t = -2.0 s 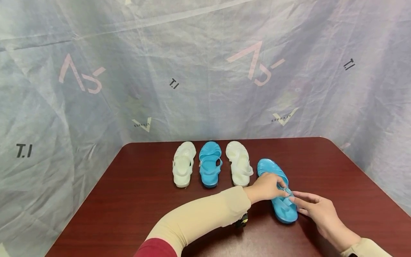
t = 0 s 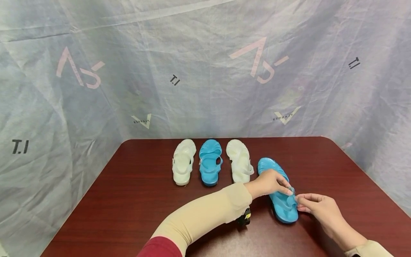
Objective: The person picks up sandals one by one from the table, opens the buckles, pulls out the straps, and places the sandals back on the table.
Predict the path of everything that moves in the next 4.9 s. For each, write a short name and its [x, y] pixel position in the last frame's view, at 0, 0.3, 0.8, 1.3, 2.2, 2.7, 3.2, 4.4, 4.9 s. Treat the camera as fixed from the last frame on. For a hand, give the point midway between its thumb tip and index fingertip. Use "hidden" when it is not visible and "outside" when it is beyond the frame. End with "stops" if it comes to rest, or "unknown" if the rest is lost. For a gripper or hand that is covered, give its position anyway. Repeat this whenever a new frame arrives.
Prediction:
right hand: [297, 199] [296, 197] [295, 197] [294, 195] [292, 192] [291, 188] [291, 184] stops

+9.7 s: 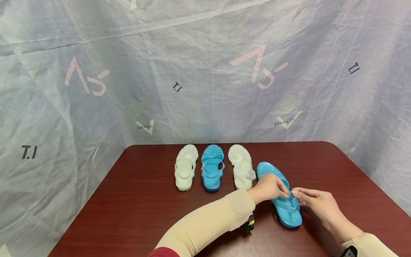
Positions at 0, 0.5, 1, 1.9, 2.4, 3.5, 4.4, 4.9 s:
blue plastic sandal: [281, 194] [281, 194] [280, 194] [281, 194] [281, 194] [280, 194] [279, 187] [277, 181]
left hand: [290, 196] [292, 191] [292, 193] [281, 192] [275, 173] [279, 202] [279, 194] [278, 190]
right hand: [295, 191] [294, 190] [296, 191] [300, 192] [303, 189] [297, 208] [295, 200] [293, 195]

